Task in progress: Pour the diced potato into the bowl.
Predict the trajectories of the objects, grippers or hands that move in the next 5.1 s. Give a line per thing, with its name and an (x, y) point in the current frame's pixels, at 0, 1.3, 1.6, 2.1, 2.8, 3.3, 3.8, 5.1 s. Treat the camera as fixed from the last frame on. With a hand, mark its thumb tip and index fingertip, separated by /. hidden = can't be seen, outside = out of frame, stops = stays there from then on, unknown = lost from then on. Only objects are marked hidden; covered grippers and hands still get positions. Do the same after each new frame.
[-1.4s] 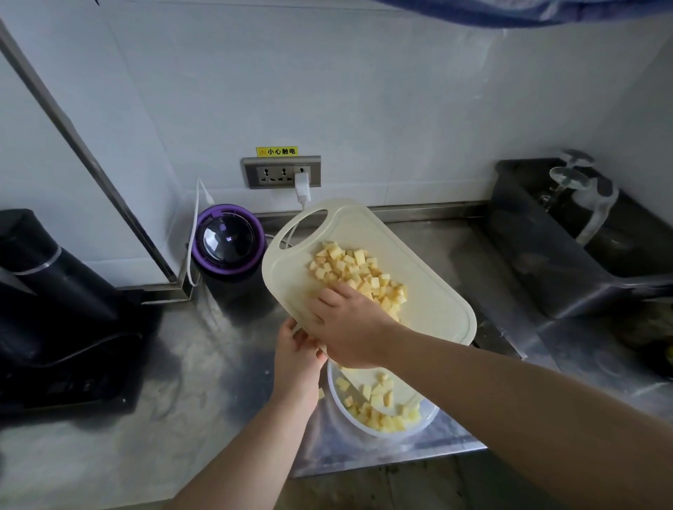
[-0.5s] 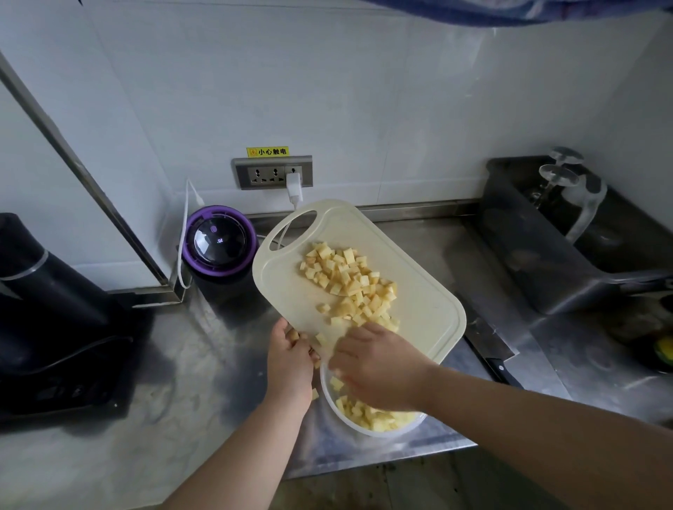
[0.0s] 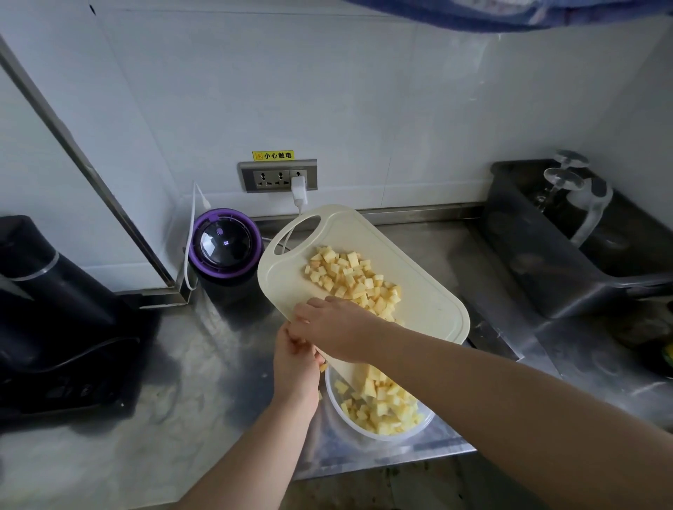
cream plastic cutting board: (364, 297) (362, 303) (362, 303) (361, 299) (359, 296) (360, 296) (352, 282) (364, 279)
pile of diced potato: (355, 284) (357, 295) (356, 294) (354, 285) (358, 293) (357, 289) (353, 276) (359, 258)
left hand: (311, 339)/(317, 321) (311, 343)/(308, 314) (313, 344)/(308, 314) (317, 338)/(312, 311) (311, 341)/(304, 311) (312, 338)/(303, 310) (308, 323)/(296, 297) (321, 311)/(310, 285)
right hand: (310, 337)/(288, 324) (337, 386)/(325, 380) (342, 378)/(334, 379) (322, 339)/(313, 311) (367, 387)/(361, 370) (391, 361)/(385, 336) (397, 368)/(383, 354) (387, 321)/(379, 305)

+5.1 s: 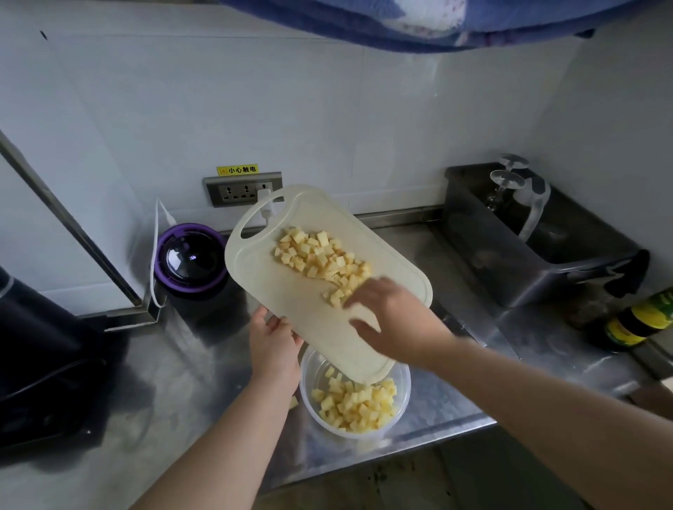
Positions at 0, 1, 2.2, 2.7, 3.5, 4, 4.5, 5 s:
cream plastic cutting board: (329, 282) (340, 305) (323, 286) (322, 289) (314, 276) (320, 263) (333, 255) (327, 249)
pile of diced potato: (324, 263) (336, 294) (348, 369) (350, 385) (352, 391) (354, 397) stops
left hand: (289, 316)/(278, 292) (288, 336)/(285, 307) (275, 332)/(266, 306) (275, 327)/(266, 299) (270, 323)/(259, 297) (276, 306)/(265, 278) (284, 297)/(285, 269) (281, 295)/(271, 267)
right hand: (351, 319)/(343, 305) (303, 284)/(301, 276) (324, 373)/(322, 354) (329, 254)/(326, 251) (368, 351)/(358, 342) (375, 304)/(354, 299) (308, 248)/(311, 249) (343, 376)/(336, 368)

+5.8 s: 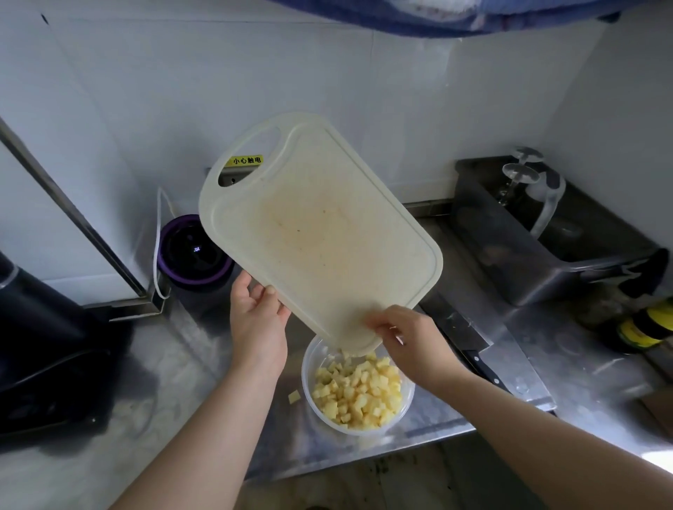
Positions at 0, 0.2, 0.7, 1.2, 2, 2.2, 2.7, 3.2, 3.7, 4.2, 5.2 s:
cream plastic cutting board: (321, 231) (320, 232) (296, 227) (248, 225) (221, 264) (217, 273) (247, 283) (256, 303) (346, 376) stops
clear plastic bowl: (357, 384) (357, 384) (357, 384) (357, 382) (386, 352) (386, 352) (386, 352) (399, 336) (364, 315) (320, 344) (296, 352)
black-handled kitchen knife: (470, 348) (470, 348) (470, 348) (470, 348) (470, 348) (470, 348) (470, 348) (470, 348) (470, 348) (470, 348) (398, 362)
pile of diced potato: (359, 392) (359, 392) (359, 392) (341, 392) (384, 365) (384, 365) (384, 365) (398, 347) (365, 330) (324, 357) (305, 363)
left hand: (274, 288)/(262, 256) (275, 287)/(264, 257) (258, 291)/(243, 258) (202, 302)/(195, 267) (165, 334)/(158, 299) (159, 342)/(151, 307) (189, 337)/(190, 298) (216, 348)/(210, 319) (326, 444)/(332, 446) (286, 360)/(286, 348) (268, 376)/(269, 367)
right hand: (385, 326)/(368, 322) (368, 357)/(347, 349) (372, 371)/(359, 367) (323, 400)/(309, 378) (298, 420)/(291, 400) (301, 414)/(291, 401) (387, 326)/(384, 330) (445, 364)/(434, 353) (413, 336)/(404, 321) (374, 346)/(373, 336) (436, 390)/(415, 359)

